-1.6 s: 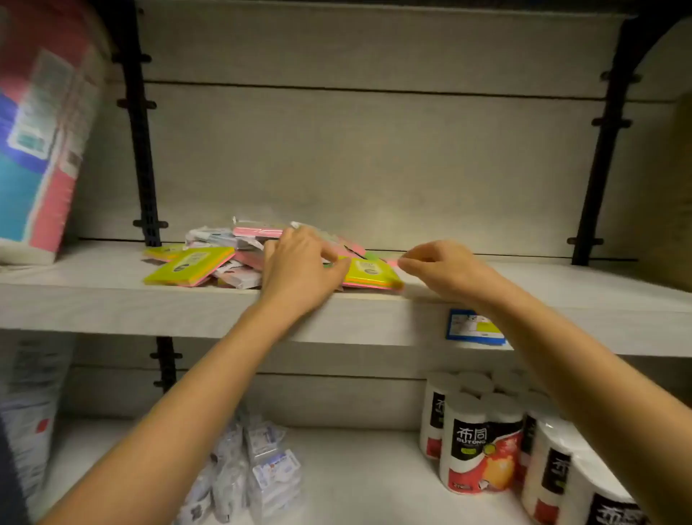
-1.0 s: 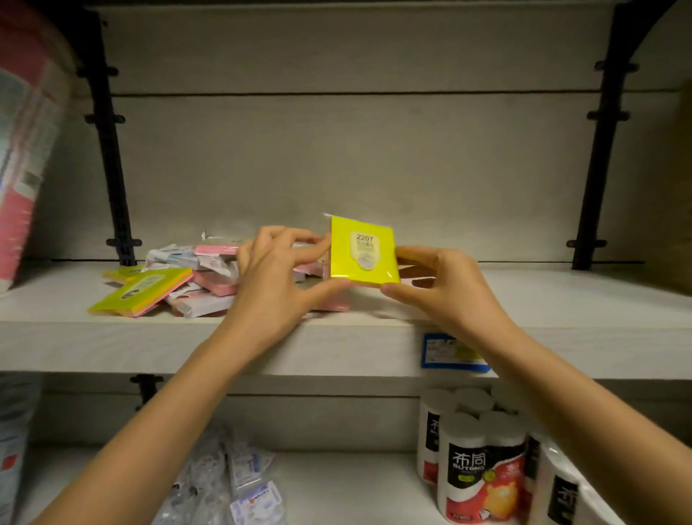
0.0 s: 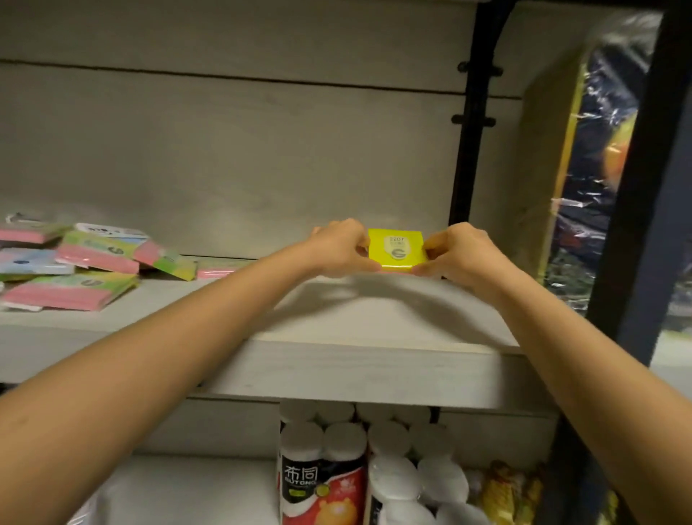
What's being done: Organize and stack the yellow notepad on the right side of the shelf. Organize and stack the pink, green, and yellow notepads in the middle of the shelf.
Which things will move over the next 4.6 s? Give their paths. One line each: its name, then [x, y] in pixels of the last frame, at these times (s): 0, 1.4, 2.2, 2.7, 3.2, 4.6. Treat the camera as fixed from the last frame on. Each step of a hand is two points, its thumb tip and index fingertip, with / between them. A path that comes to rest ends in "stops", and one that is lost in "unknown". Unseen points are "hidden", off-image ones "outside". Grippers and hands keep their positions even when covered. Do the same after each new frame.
yellow notepad: [396, 249] [383, 285] stops
pink, green and yellow notepad: [220, 271] [220, 271] [222, 265] [243, 234] [303, 223] [327, 287]
left hand: [379, 265]/[368, 261] [187, 247]/[183, 254] [196, 268]/[195, 276] [230, 245]/[239, 256] [283, 229]/[270, 221] [172, 241]/[162, 248]
right hand: [410, 270]/[420, 270] [240, 253]/[252, 269] [232, 266]/[233, 262] [246, 240]/[250, 238] [330, 239]/[338, 226] [241, 251]/[249, 262]

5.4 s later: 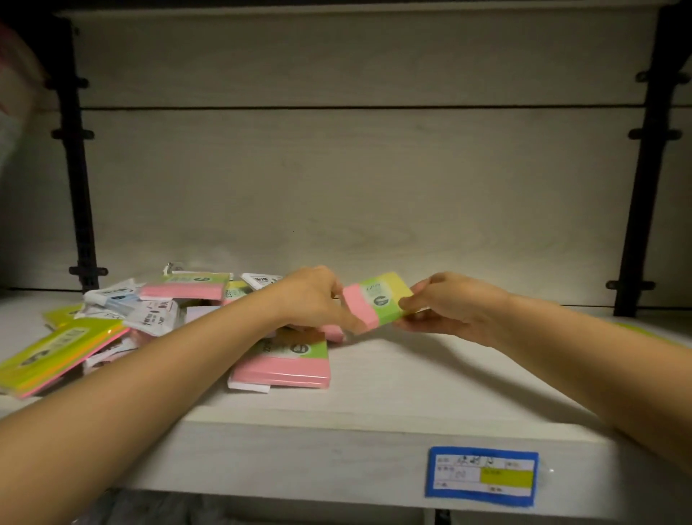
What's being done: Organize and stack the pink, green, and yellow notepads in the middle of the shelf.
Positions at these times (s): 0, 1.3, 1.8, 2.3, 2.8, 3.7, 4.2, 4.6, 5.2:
pink, green and yellow notepad: [376, 301] [534, 285] [520, 322] [529, 329] stops
pink, green and yellow notepad: [331, 332] [331, 332] [331, 332] [331, 332] [303, 309] [382, 281] [561, 256] [538, 289] [531, 314]
left hand: [367, 327]/[349, 309] [512, 305]/[506, 289] [506, 322]/[488, 333] [371, 259]/[367, 267] [302, 308]/[272, 325] [340, 272]/[348, 253] [555, 282]/[539, 264] [526, 304]/[509, 308] [513, 308]/[485, 332]
right hand: [399, 306]/[400, 299] [548, 302]/[567, 299] [540, 321]/[541, 323] [496, 290]/[485, 293] [313, 330]/[325, 334] [409, 284]/[427, 277] [576, 270]/[609, 271] [543, 292]/[558, 314] [545, 299]/[556, 317]

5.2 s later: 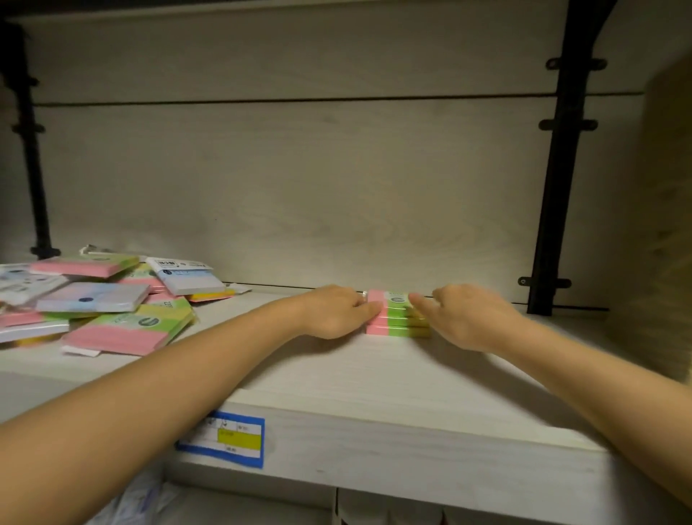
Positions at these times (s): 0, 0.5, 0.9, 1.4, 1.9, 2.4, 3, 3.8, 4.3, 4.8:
pink, green and yellow notepad: [132, 327] [132, 327] [128, 330] [135, 269] [187, 280] [375, 258] [393, 282] [391, 300] stops
pink, green and yellow notepad: hidden hidden hidden hidden hidden [152, 317] [152, 317] [152, 317] [146, 316] [202, 312]
left hand: [379, 298]/[358, 321] [146, 265]/[141, 279] [68, 309]/[89, 292] [89, 289]/[97, 333] [164, 276]/[169, 288] [352, 283]/[366, 264] [378, 293]/[383, 283] [225, 261]/[219, 286] [99, 304]/[102, 310] [99, 295]/[38, 316]
right hand: [410, 291]/[434, 310] [216, 310]/[235, 318] [92, 355]/[160, 313] [103, 312]/[186, 247] [201, 301]/[225, 273] [384, 289]/[406, 260] [407, 286]/[417, 286] [355, 295]/[349, 299] [89, 333]/[168, 309] [144, 349]/[194, 269]

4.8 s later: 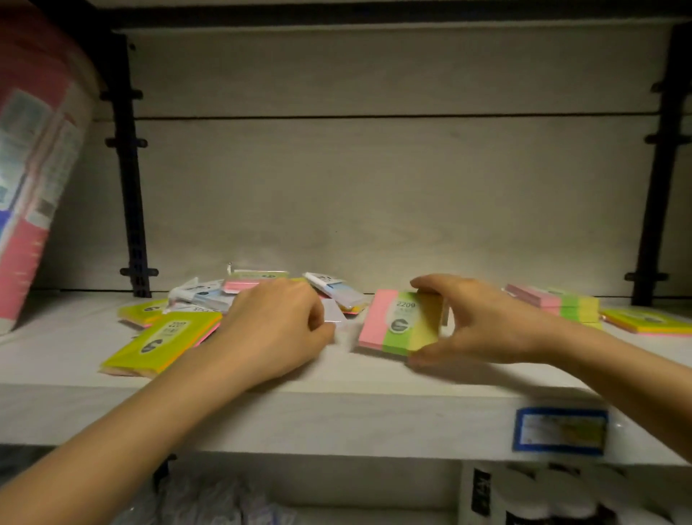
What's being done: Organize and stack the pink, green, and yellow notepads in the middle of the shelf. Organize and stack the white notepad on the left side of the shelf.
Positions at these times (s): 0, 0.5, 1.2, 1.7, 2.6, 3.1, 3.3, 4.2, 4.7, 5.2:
pink, green and yellow notepad: [401, 322] [420, 276] [593, 244] [563, 286] stops
white notepad with blue band: [333, 289] [333, 289] [333, 289] [333, 289] [333, 289] [381, 304] [381, 304] [440, 261] [533, 258] [455, 296]
left hand: [339, 310]/[303, 334] [392, 298]/[400, 297] [584, 261]/[567, 262] [547, 284]/[527, 300] [338, 272]/[325, 275] [338, 289]/[316, 285] [339, 288]/[322, 284] [421, 299]/[414, 245] [539, 287]/[546, 231] [453, 307]/[466, 288]
right hand: [406, 359]/[402, 280] [435, 322]/[444, 216] [611, 264]/[597, 241] [570, 287]/[582, 299] [383, 287]/[398, 300] [344, 302]/[370, 301] [359, 304]/[383, 303] [451, 285]/[467, 239] [573, 284]/[563, 239] [504, 310]/[503, 313]

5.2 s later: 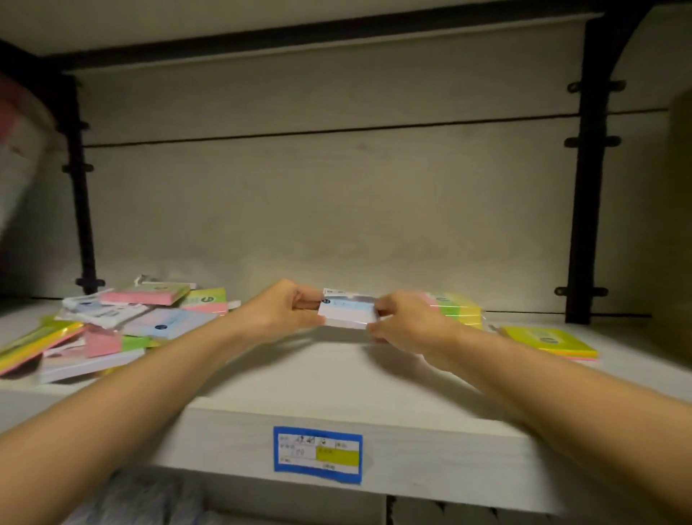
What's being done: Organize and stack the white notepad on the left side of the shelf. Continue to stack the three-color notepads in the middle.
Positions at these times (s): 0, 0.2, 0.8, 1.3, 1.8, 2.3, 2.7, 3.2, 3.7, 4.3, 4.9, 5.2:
white notepad with blue band: [348, 310] [350, 330] [354, 337] stops
white notepad with blue band: [168, 324] [168, 324] [168, 324] [165, 326] [165, 292] [208, 277] [326, 266] [345, 310] [344, 319] [347, 320] stops
pink, green and yellow notepad: [146, 293] [146, 293] [146, 293] [146, 293] [146, 293] [146, 293] [146, 293] [146, 293] [146, 293] [165, 295] [167, 279] [167, 280]
left hand: [322, 321]/[341, 303] [328, 336]/[313, 343] [217, 270]/[219, 280] [141, 326]/[156, 305] [117, 301]/[109, 340] [177, 273]/[170, 268] [308, 281]/[301, 270] [325, 327]/[336, 328] [316, 323]/[322, 318] [130, 295]/[116, 304] [110, 290]/[119, 258] [108, 262]/[121, 233]
right hand: [371, 325]/[370, 328] [374, 336]/[371, 342] [290, 306]/[280, 320] [165, 346]/[193, 340] [114, 328]/[209, 311] [218, 313]/[243, 284] [341, 292]/[349, 282] [364, 319]/[382, 331] [360, 319]/[361, 316] [173, 271]/[191, 289] [154, 283]/[176, 263] [142, 297]/[159, 273]

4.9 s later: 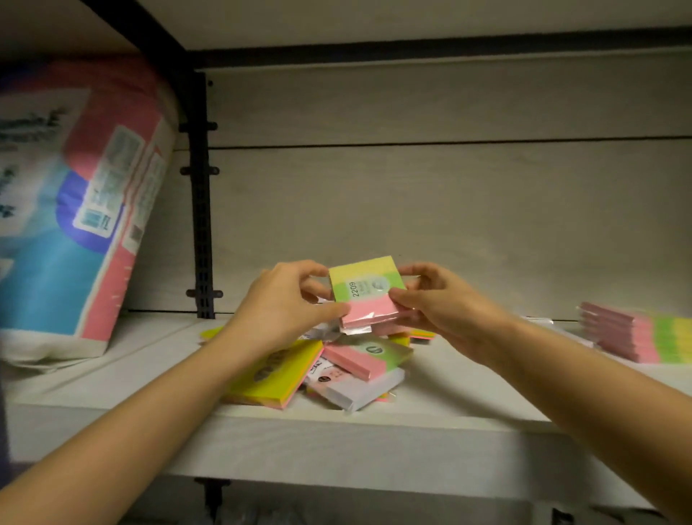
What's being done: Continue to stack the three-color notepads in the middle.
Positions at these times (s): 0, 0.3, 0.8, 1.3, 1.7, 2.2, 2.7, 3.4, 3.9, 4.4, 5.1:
pink, green and yellow notepad: [367, 291] [396, 292] [448, 289] [606, 280] [658, 276] [636, 305] stops
pink, green and yellow notepad: [388, 318] [388, 318] [388, 318] [388, 318] [388, 318] [388, 318] [388, 318] [387, 317] [411, 297] [466, 276] outside
left hand: [350, 304]/[335, 268] [364, 273]/[367, 243] [430, 290]/[428, 279] [601, 282]/[588, 274] [669, 294]/[657, 279] [642, 309]/[631, 302] [600, 300]/[573, 301] [368, 313]/[356, 313] [377, 288]/[364, 306] [433, 283]/[445, 297] [684, 285]/[653, 268]
right hand: [387, 296]/[387, 274] [410, 311]/[414, 285] [460, 315]/[457, 300] [641, 294]/[649, 273] [686, 282]/[675, 266] [659, 304]/[655, 315] [691, 282]/outside [395, 309]/[416, 326] [420, 302]/[416, 299] [483, 296]/[493, 276] outside

